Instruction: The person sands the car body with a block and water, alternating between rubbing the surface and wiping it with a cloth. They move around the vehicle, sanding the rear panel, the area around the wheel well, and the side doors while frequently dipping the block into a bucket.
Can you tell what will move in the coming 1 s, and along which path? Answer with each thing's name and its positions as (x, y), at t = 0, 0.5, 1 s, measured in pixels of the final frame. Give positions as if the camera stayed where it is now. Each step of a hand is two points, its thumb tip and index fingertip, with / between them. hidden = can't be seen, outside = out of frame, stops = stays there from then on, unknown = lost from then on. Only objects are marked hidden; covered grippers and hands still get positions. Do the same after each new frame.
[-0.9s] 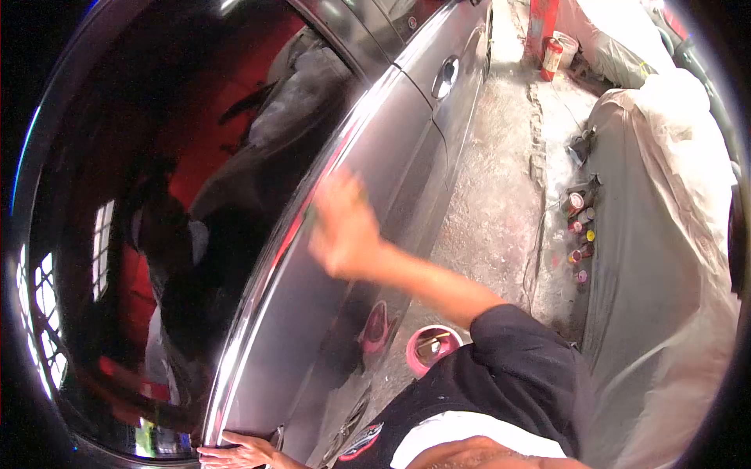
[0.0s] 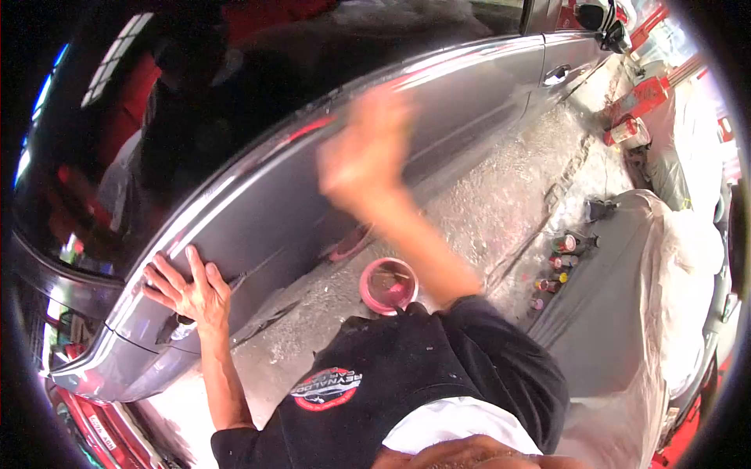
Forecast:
green sanding block: (378, 135) (302, 205) (297, 224)
left hand: (206, 261)/(188, 240) (186, 288)/(152, 269) (182, 284)/(154, 266)
right hand: (346, 144)/(376, 97) (267, 207)/(286, 159) (284, 215)/(303, 176)

